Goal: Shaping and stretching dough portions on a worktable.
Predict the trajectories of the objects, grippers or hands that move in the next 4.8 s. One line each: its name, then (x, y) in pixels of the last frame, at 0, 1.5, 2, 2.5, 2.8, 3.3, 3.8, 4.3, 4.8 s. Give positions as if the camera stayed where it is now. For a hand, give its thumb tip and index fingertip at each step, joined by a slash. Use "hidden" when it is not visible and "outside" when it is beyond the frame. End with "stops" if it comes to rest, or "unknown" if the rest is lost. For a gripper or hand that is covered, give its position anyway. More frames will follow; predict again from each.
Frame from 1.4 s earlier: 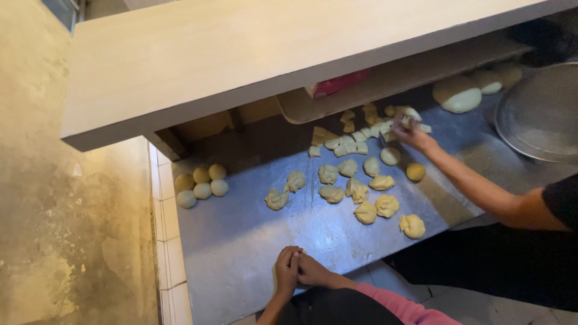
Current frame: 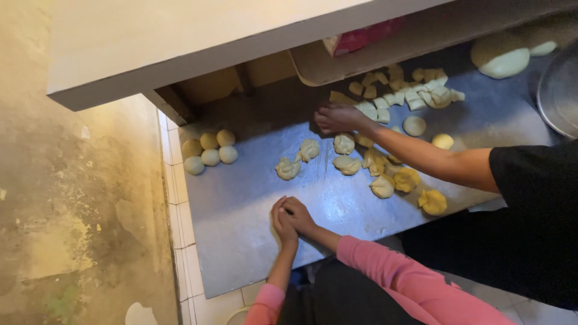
smooth dough ball: (288, 213) (300, 249) (285, 211) (285, 254) (297, 221) (263, 261) (292, 208) (271, 230) (305, 202)
left hand: (281, 208)/(285, 200) (304, 243)/(299, 231) (287, 204)/(287, 198) (290, 249)/(283, 237) (303, 214)/(299, 207) (259, 259)/(258, 247) (289, 202)/(292, 196) (266, 230)/(262, 220) (306, 194)/(306, 190)
right hand: (280, 212)/(281, 209) (297, 252)/(293, 242) (281, 207)/(279, 201) (284, 262)/(278, 250) (294, 223)/(292, 212) (258, 262)/(257, 257) (288, 205)/(289, 201) (264, 232)/(266, 224) (302, 202)/(302, 197)

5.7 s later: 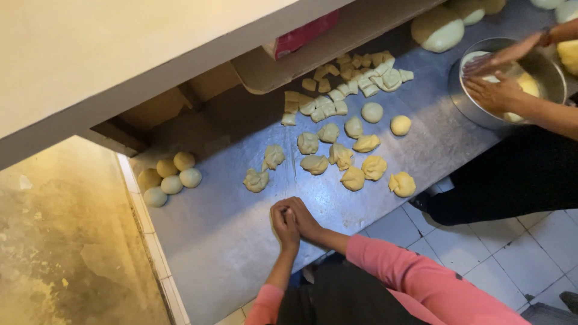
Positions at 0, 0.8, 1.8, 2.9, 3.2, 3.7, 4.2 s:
smooth dough ball: (287, 214) (288, 230) (275, 232) (222, 198) (192, 152) (197, 148) (197, 148)
pale dough portion: (256, 180) (256, 180) (256, 180) (258, 197) (271, 208) (269, 211) (295, 194)
left hand: (290, 209)/(288, 206) (296, 223)/(297, 221) (271, 229)/(275, 225) (236, 206)/(235, 192) (200, 159)/(198, 146) (231, 186)/(232, 158) (280, 189)/(285, 180)
right hand: (284, 214)/(281, 205) (293, 229)/(289, 220) (270, 230)/(268, 222) (257, 200)/(250, 194) (273, 216)/(265, 206) (277, 218)/(267, 209) (303, 214)/(296, 194)

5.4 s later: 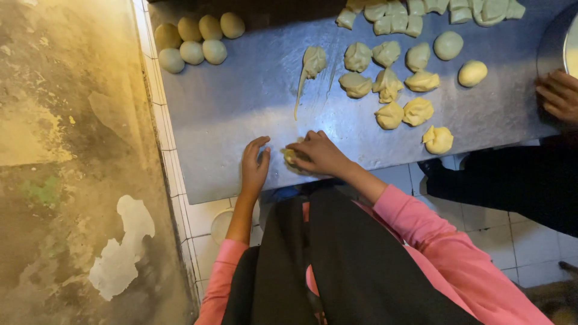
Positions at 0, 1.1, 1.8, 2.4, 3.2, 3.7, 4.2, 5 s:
pale dough portion: (293, 156) (328, 148) (331, 151) (288, 151) (283, 136) (316, 137) (294, 154) (328, 123)
left hand: (269, 151)/(269, 142) (305, 91)/(300, 79) (324, 86)/(321, 79) (279, 137)/(282, 129) (276, 128)/(283, 121) (335, 123)/(337, 121) (287, 152)/(289, 143) (318, 108)/(319, 96)
right hand: (297, 168)/(287, 149) (339, 154)/(340, 147) (341, 155)/(340, 149) (285, 132)/(283, 138) (280, 135)/(280, 131) (327, 132)/(326, 123) (286, 155)/(284, 150) (321, 108)/(321, 98)

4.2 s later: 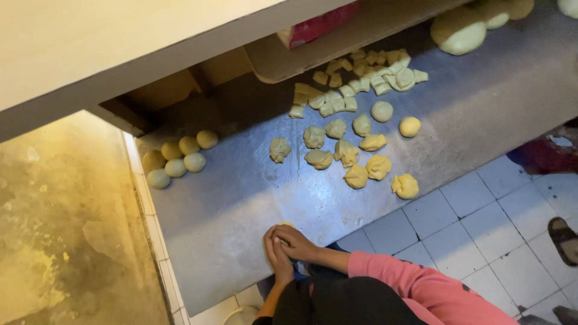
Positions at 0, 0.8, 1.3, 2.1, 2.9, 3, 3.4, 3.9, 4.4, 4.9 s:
pale dough portion: (283, 237) (305, 200) (288, 210) (275, 206) (283, 220) (288, 216) (288, 217) (281, 223) (285, 234) (291, 208)
left hand: (276, 236)/(277, 226) (293, 190)/(292, 179) (285, 196)/(279, 181) (304, 192)/(296, 174) (301, 229)/(296, 213) (292, 219)/(288, 210) (276, 193)/(282, 186) (269, 211)/(279, 204) (276, 228)/(284, 217) (284, 202)/(290, 193)
right hand: (276, 239)/(273, 235) (296, 189)/(293, 181) (285, 200)/(280, 193) (317, 199)/(314, 198) (284, 209)/(280, 209) (283, 203)/(279, 203) (286, 200)/(285, 193) (277, 215)/(276, 212) (277, 231)/(277, 228) (284, 204)/(288, 202)

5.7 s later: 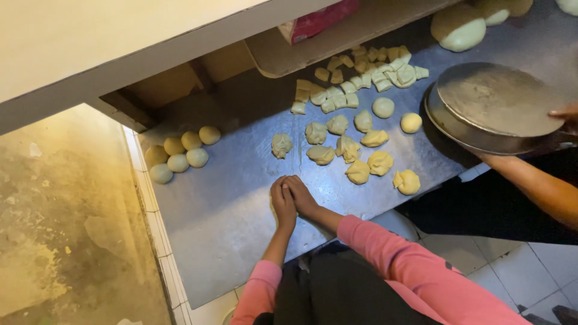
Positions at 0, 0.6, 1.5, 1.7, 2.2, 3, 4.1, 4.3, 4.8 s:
pale dough portion: (285, 192) (305, 226) (302, 199) (275, 202) (301, 214) (298, 212) (265, 235) (286, 248) (277, 216)
left hand: (287, 185)/(287, 179) (301, 222)/(299, 210) (300, 193)/(300, 184) (265, 197)/(271, 186) (294, 207)/(300, 200) (295, 203)/(297, 199) (252, 230)/(258, 219) (279, 243)/(280, 234) (266, 210)/(270, 201)
right hand: (283, 188)/(282, 185) (297, 227)/(294, 219) (297, 198)/(296, 191) (266, 199)/(269, 194) (296, 213)/(295, 206) (295, 213)/(292, 202) (255, 235)/(255, 229) (278, 248)/(275, 242) (267, 213)/(270, 208)

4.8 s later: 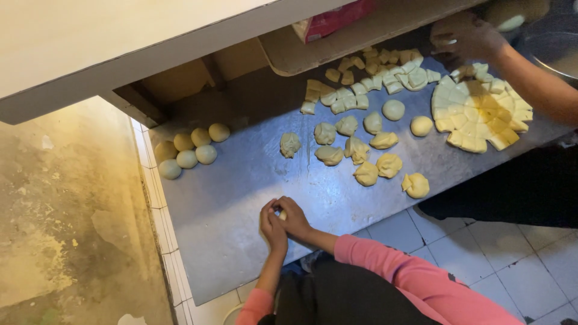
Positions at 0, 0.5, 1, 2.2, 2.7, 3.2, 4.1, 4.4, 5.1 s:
pale dough portion: (281, 215) (300, 211) (301, 237) (294, 212) (308, 223) (271, 186) (215, 143) (213, 155) (212, 155)
yellowish lumpy dough portion: (415, 185) (415, 185) (415, 185) (415, 185) (415, 185) (397, 185) (430, 166) (384, 160) (278, 229)
left hand: (271, 209)/(275, 200) (297, 205)/(297, 198) (302, 238)/(297, 225) (285, 209)/(286, 200) (300, 230)/(313, 215) (275, 194)/(276, 180) (216, 170)/(212, 148) (232, 171)/(225, 154) (247, 216)/(242, 201)
right hand: (271, 212)/(274, 207) (296, 208)/(296, 204) (298, 243)/(296, 232) (287, 210)/(289, 205) (369, 175)/(382, 156) (393, 191)/(401, 176) (434, 167)/(437, 159) (387, 165)/(386, 148) (279, 249)/(270, 230)

